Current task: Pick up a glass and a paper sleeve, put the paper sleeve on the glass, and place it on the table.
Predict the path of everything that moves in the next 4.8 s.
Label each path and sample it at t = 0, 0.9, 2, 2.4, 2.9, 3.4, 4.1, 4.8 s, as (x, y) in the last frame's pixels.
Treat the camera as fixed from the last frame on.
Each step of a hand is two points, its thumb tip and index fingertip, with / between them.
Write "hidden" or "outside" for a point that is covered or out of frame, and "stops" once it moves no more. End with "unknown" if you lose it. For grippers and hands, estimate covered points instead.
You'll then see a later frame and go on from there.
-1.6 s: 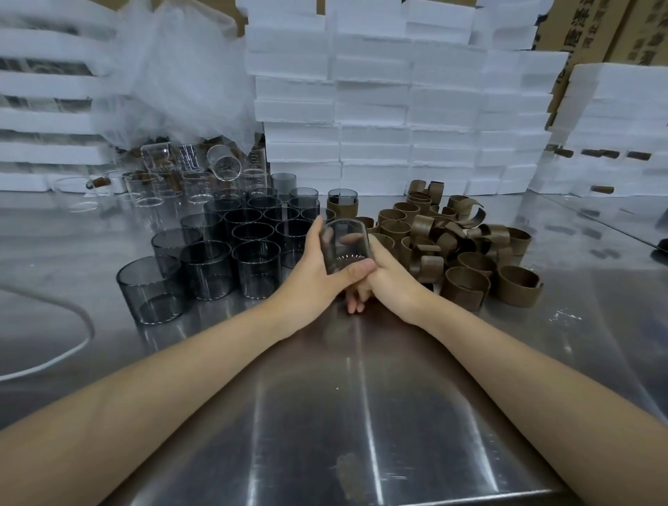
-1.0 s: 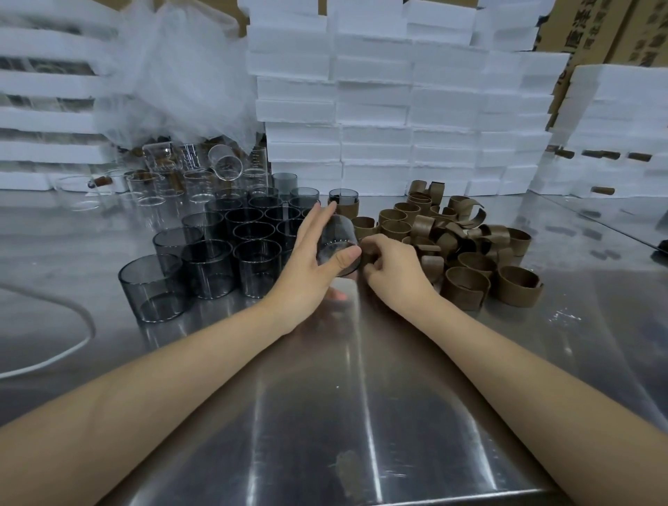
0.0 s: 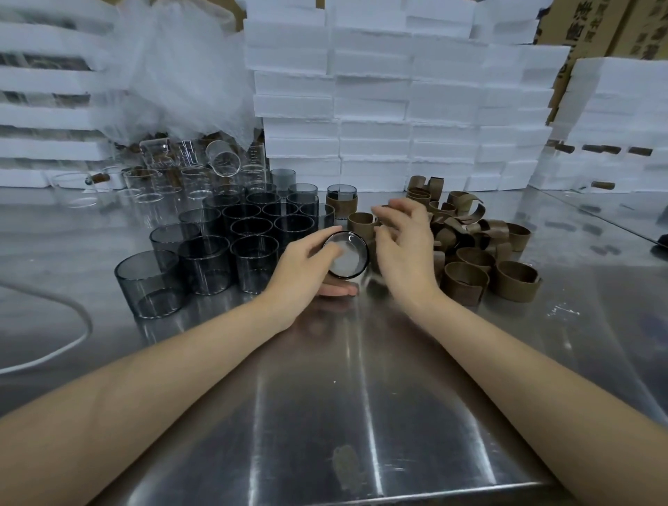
smoky gray glass: (344, 255) (341, 251) (343, 248) (349, 249) (348, 249) (349, 247) (358, 238) (360, 234)
brown paper sleeve: (367, 247) (370, 250) (347, 234) (345, 242) (347, 242) (347, 243) (359, 233) (355, 242)
left hand: (338, 246)/(349, 223) (335, 241)/(347, 223) (328, 226)/(350, 219) (361, 256)/(357, 222) (337, 258)/(352, 222) (338, 258)/(347, 224) (341, 221)/(359, 231) (338, 223)/(355, 232)
right hand: (384, 226)/(372, 207) (369, 261)/(360, 235) (365, 230)/(375, 244) (368, 236)/(382, 255) (367, 238)/(382, 241) (361, 233)/(370, 231) (371, 213)/(345, 218) (377, 211)/(353, 201)

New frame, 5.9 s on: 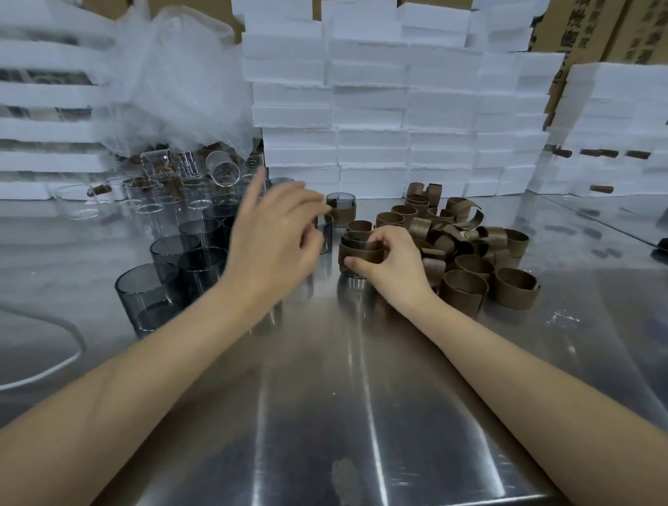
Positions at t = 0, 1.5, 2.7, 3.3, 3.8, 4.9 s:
smoky gray glass: (360, 257) (359, 224) stops
brown paper sleeve: (360, 258) (360, 231) (360, 231) hidden hidden hidden
smoky gray glass: (322, 234) (322, 234) (344, 253) (353, 223) (349, 222) (360, 243)
smoky gray glass: (150, 297) (227, 280) (250, 260) stops
smoky gray glass: (202, 272) (258, 245) (269, 235) stops
left hand: (309, 221)/(326, 204) (237, 225)/(218, 225) (332, 244)/(329, 239) (338, 244)/(323, 203) (361, 249)/(340, 207) (343, 234)/(355, 220)
right hand: (347, 259)/(367, 248) (319, 260)/(314, 238) (350, 261)/(347, 236) (351, 247)/(367, 236) (352, 251)/(365, 241) (354, 281)/(349, 227)

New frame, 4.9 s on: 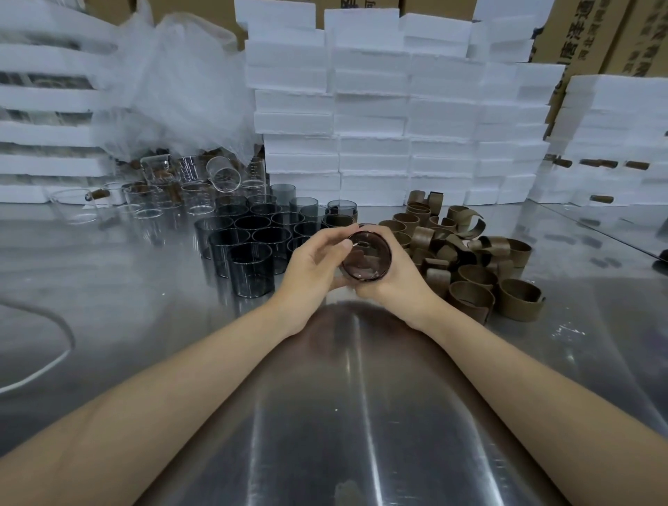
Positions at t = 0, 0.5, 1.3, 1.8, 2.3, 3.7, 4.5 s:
smoky gray glass: (365, 256) (352, 275) (372, 249) (354, 254) (354, 255) (349, 266) (358, 270)
left hand: (346, 243)/(358, 230) (372, 264)/(341, 253) (354, 252)/(361, 219) (380, 271)/(364, 216) (370, 256)/(365, 227) (370, 249)/(366, 243) (340, 267)/(378, 246)
right hand: (356, 291)/(352, 237) (342, 286)/(338, 245) (363, 288)/(355, 237) (363, 231)/(327, 252) (365, 229)/(325, 254) (360, 237)/(331, 253) (342, 279)/(349, 249)

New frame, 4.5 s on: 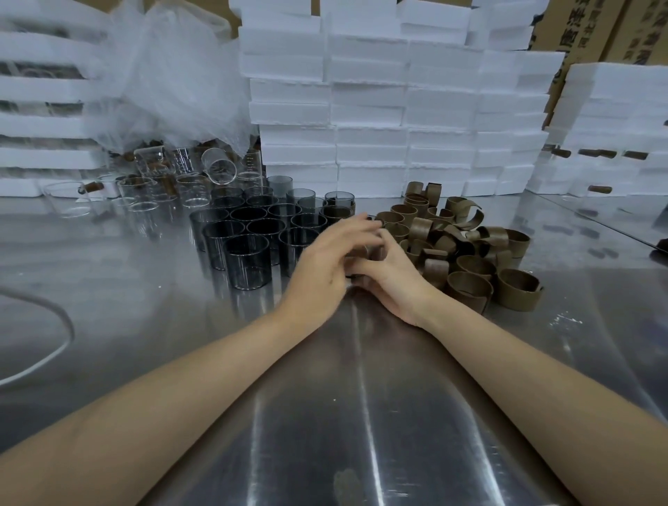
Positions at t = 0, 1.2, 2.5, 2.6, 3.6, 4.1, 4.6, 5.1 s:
smoky gray glass: (356, 261) (352, 238) (366, 240) (375, 236) (355, 241) (349, 244) (346, 254) (353, 260)
brown paper sleeve: hidden hidden hidden hidden hidden (384, 251) (400, 235) (375, 216)
left hand: (338, 258)/(376, 236) (372, 239)/(357, 238) (353, 236)/(344, 206) (373, 250)/(371, 212) (383, 261)/(332, 203) (370, 239)/(360, 202) (352, 229)/(351, 221) (353, 241)/(363, 231)
right hand: (339, 270)/(347, 240) (370, 260)/(358, 193) (343, 265)/(371, 224) (353, 243)/(364, 232) (359, 258)/(348, 246) (368, 260)/(387, 235) (389, 256)/(387, 242) (372, 228)/(371, 231)

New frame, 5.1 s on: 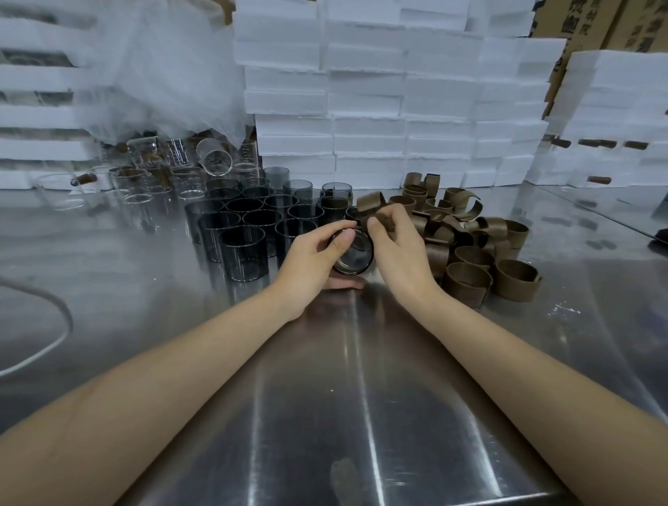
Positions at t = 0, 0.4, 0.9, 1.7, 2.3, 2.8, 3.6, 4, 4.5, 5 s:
smoky gray glass: (351, 250) (355, 250) (356, 243) (352, 245) (353, 244) (353, 242) (362, 234) (362, 235) (367, 232) (360, 238)
brown paper sleeve: (373, 207) (372, 206) (361, 221) (352, 234) (353, 240) (353, 238) (366, 228) (362, 233) (366, 234) (360, 240)
left hand: (350, 231)/(360, 222) (351, 237)/(358, 217) (353, 227)/(364, 222) (342, 247)/(362, 221) (339, 251)/(357, 221) (340, 246)/(354, 218) (349, 215)/(358, 228) (347, 218)/(358, 232) (353, 226)/(354, 218) (367, 272)/(355, 216)
right hand: (370, 218)/(368, 222) (363, 219)/(383, 187) (349, 238)/(362, 198) (367, 224)/(351, 217) (372, 224)/(349, 213) (362, 217)/(355, 217) (384, 205)/(351, 210) (384, 207)/(353, 212) (381, 213)/(362, 203) (383, 213)/(351, 214)

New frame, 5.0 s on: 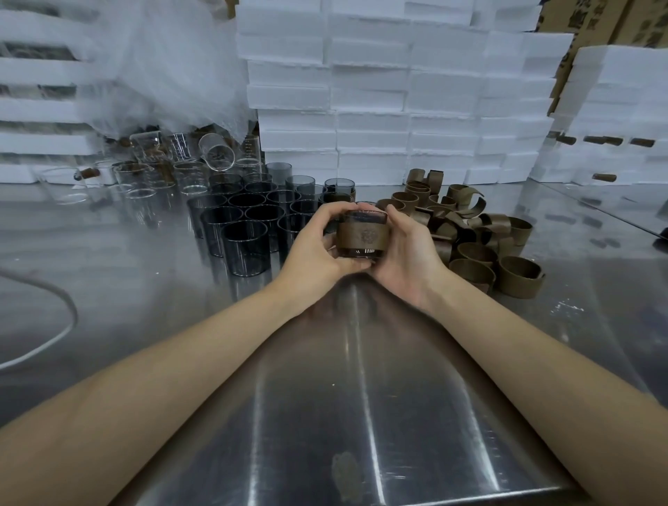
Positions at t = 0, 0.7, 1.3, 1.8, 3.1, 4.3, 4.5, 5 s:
smoky gray glass: (362, 234) (363, 234) (368, 237) (363, 240) (381, 228) (389, 203) stops
brown paper sleeve: (362, 236) (363, 234) (368, 237) (363, 244) (377, 236) (392, 210) stops
smoky gray glass: (292, 233) (292, 233) (292, 233) (292, 233) (300, 238) (351, 238) (359, 219) (358, 224)
left hand: (369, 267)/(358, 211) (340, 260)/(351, 198) (341, 256)/(357, 214) (337, 258)/(349, 208) (330, 254)/(338, 226) (350, 242)/(334, 213) (353, 235)/(344, 205) (356, 240)/(360, 210)
right hand: (386, 208)/(354, 210) (382, 208)/(357, 205) (386, 206)/(368, 221) (370, 212)/(365, 224) (371, 248)/(371, 227) (339, 263)/(353, 227) (344, 246)/(367, 205) (345, 252)/(355, 202)

